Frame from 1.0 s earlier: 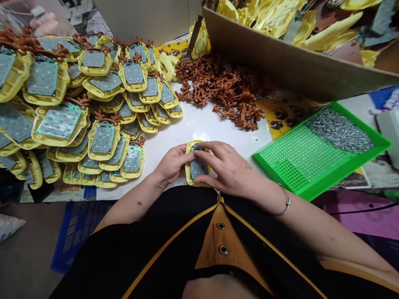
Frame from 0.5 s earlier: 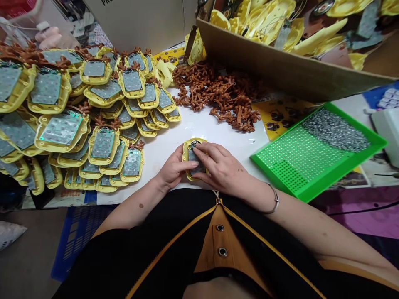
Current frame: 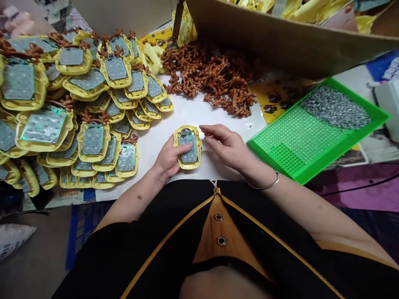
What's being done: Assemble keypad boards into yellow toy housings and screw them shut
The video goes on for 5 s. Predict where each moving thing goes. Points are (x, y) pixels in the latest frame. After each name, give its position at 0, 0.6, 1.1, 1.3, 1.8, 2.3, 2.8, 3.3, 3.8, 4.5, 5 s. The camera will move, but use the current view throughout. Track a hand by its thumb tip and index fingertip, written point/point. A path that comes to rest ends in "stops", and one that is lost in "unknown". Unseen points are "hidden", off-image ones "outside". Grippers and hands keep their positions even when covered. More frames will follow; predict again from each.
yellow toy housing with keypad board: (188, 147) (188, 147) (190, 147) (202, 149) (245, 162) (244, 161) stops
electric screwdriver: hidden (381, 173) (381, 173) (381, 173) hidden outside outside outside outside outside outside
left hand: (195, 146)/(188, 134) (194, 146)/(189, 134) (200, 146)/(192, 134) (214, 151)/(205, 137) (259, 167)/(250, 150) (258, 163)/(248, 148) (258, 162)/(247, 147) (255, 163)/(246, 146) (255, 164)/(247, 146) (256, 165)/(248, 147) (253, 165)/(250, 150)
right hand: (202, 140)/(195, 129) (194, 150)/(191, 134) (203, 145)/(200, 129) (264, 138)/(272, 114) outside (365, 136)/(355, 115) (339, 138)/(321, 120) (326, 142)/(349, 120) (301, 131)/(306, 112) (333, 120)/(341, 101) (282, 130)/(270, 115)

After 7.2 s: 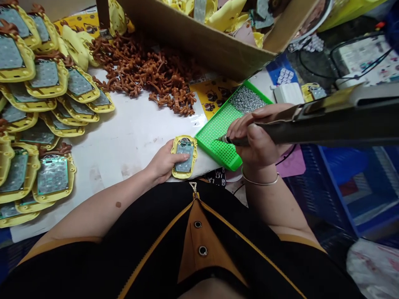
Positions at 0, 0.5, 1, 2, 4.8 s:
yellow toy housing with keypad board: (184, 156) (184, 157) (175, 143) (175, 144) (140, 160)
electric screwdriver: (318, 120) (312, 113) (309, 139) (270, 158) (361, 135)
left hand: (193, 157)/(186, 144) (194, 156)/(187, 144) (183, 143)/(174, 132) (184, 145)/(177, 133) (142, 154)/(146, 147)
right hand: (249, 129)/(254, 120) (238, 127)/(243, 117) (264, 136)/(259, 132) (211, 160)/(217, 151) unknown

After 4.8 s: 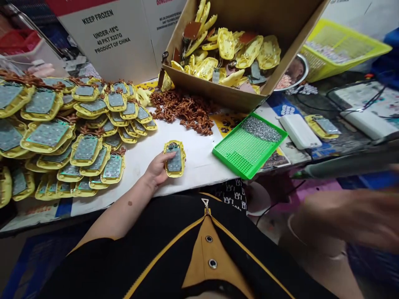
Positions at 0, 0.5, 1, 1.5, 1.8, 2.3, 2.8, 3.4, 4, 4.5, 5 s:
yellow toy housing with keypad board: (174, 159) (159, 156) (155, 154) (162, 159) (163, 157) (163, 161) (167, 166) (166, 169) (166, 169) (164, 163) (151, 157)
brown plastic antler piece: hidden hidden (169, 147) (171, 136) (169, 137) (169, 143) (173, 147) (173, 151) (174, 151) (171, 147) (155, 137)
left hand: (177, 154)/(179, 150) (161, 149)/(163, 147) (159, 147)/(157, 145) (169, 151)/(166, 149) (169, 151)/(167, 149) (170, 156)/(170, 152) (173, 163)/(174, 159) (174, 165)/(172, 162) (174, 168)/(173, 164) (169, 159)/(169, 155) (154, 149)/(152, 142)

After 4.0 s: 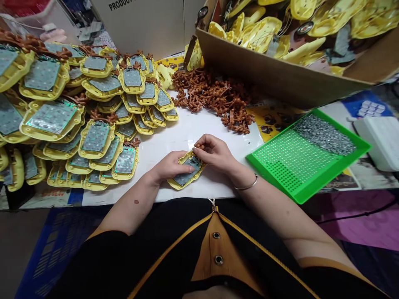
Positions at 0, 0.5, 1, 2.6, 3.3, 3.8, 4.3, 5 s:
yellow toy housing with keypad board: (187, 170) (184, 163) (171, 154) hidden hidden hidden hidden hidden
brown plastic antler piece: (199, 149) (195, 143) (178, 130) hidden hidden hidden hidden hidden
left hand: (197, 171)/(195, 164) (192, 159)/(191, 153) (176, 146)/(173, 135) (195, 92)/(192, 81) (229, 27)/(219, 42) (240, 24)/outside (242, 27)/(240, 22) outside
right hand: (190, 150)/(196, 148) (194, 146)/(196, 144) (197, 143)/(197, 140) unknown

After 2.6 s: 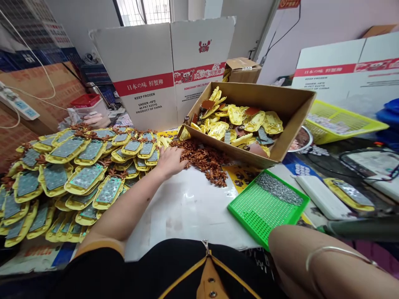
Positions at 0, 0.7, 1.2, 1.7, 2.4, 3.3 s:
bunch of yellow housings with brown boards: (212, 104) (212, 104) (213, 100) (214, 99) (223, 81) (179, 135)
left hand: (187, 161)/(185, 153) (205, 128)/(201, 132) (210, 126)/(207, 117) (212, 128)/(211, 125) (192, 118)/(188, 116) (133, 137)/(151, 136)

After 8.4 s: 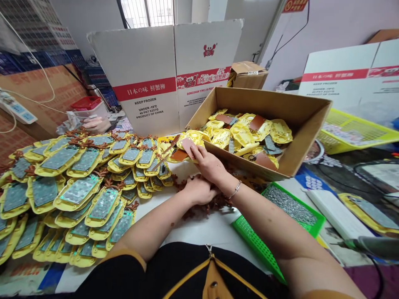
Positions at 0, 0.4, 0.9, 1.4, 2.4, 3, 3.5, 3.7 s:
bunch of yellow housings with brown boards: (189, 146) (191, 156) (193, 161) (200, 158) (200, 158) (200, 158) (200, 158) hidden
pile of brown antler pieces: (209, 203) (213, 200) (203, 196) stops
yellow toy housing shell: hidden hidden hidden (204, 131) (210, 126) (208, 142) (178, 173) (179, 176)
left hand: (221, 190)/(217, 178) (214, 200)/(212, 188) (184, 141)/(180, 137) (189, 149)/(182, 137) (179, 146)/(179, 139) (182, 152)/(185, 151) (168, 172)/(179, 158) (170, 168)/(177, 157)
right hand: (198, 160)/(190, 147) (204, 168)/(193, 160) (210, 169)/(198, 162) (208, 134)/(203, 128) (226, 124)/(221, 119) (225, 136)/(219, 129) (184, 160)/(178, 154) (186, 161)/(179, 156)

